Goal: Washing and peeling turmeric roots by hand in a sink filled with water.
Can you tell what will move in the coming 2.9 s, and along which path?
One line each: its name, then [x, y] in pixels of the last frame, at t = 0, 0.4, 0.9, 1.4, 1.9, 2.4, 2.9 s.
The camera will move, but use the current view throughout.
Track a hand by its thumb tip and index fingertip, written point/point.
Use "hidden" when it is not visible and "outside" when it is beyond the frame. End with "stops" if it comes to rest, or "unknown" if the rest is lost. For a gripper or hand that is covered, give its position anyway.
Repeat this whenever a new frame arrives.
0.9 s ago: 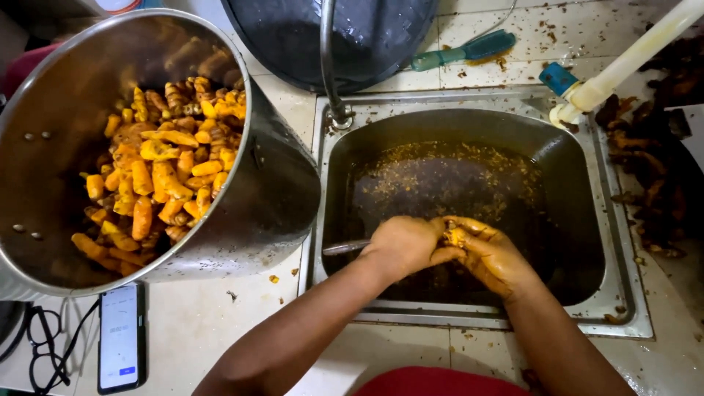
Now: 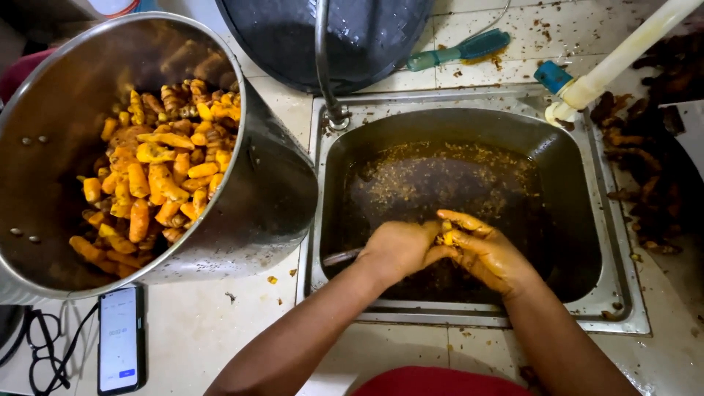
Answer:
small knife with dark handle: [345, 256] [345, 253] [429, 214] [430, 242] [329, 264] [326, 263] [321, 264]
small turmeric root piece: [450, 234] [449, 232] [456, 223] [443, 242] [441, 244] [440, 248] [434, 245]
left hand: [452, 257]/[430, 242] [446, 252]/[428, 242] [445, 232]/[420, 223] [445, 258]/[420, 253] [440, 262]/[418, 245] [434, 261]/[414, 257] [434, 260]/[410, 250]
right hand: [450, 237]/[442, 212] [453, 230]/[448, 214] [463, 224]/[458, 205] [447, 246]/[441, 212] [449, 242]/[445, 231] [444, 244]/[433, 233] [445, 247]/[437, 236]

